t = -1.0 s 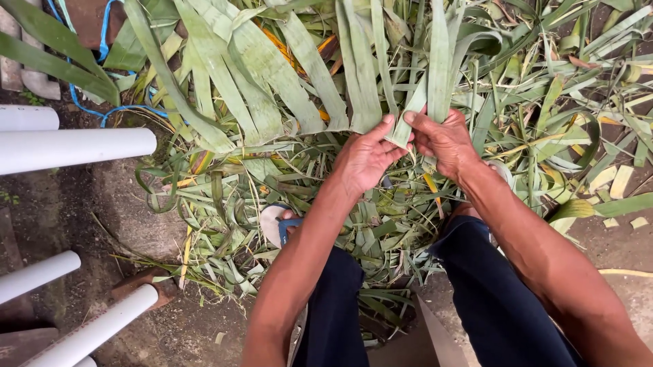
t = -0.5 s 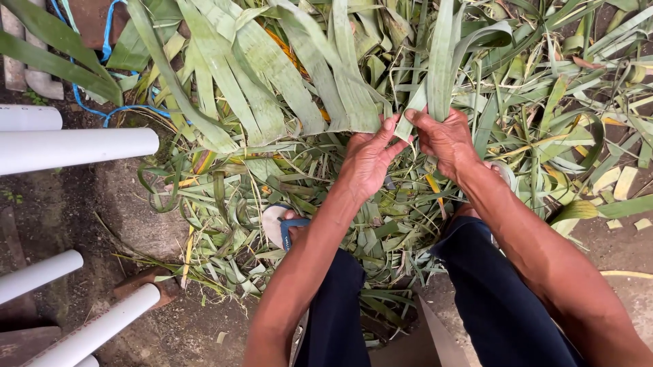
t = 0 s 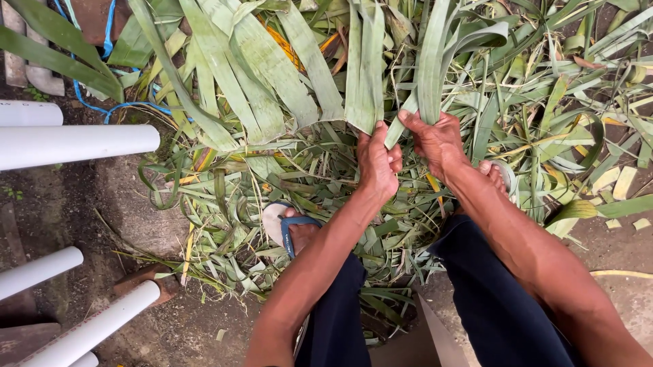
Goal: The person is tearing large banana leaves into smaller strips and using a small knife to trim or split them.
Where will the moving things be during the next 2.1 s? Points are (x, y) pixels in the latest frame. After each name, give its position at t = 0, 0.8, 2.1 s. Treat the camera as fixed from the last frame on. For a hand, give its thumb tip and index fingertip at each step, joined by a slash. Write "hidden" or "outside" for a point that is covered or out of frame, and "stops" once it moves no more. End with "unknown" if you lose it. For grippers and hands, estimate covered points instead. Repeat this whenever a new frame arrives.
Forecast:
bunch of banana leaf strips: (432, 71) (510, 27) (433, 82)
left hand: (379, 122)/(380, 129) (376, 118)/(380, 124) (362, 112)/(373, 118)
right hand: (401, 116)/(411, 123) (469, 40)/(485, 43) (409, 108)/(394, 126)

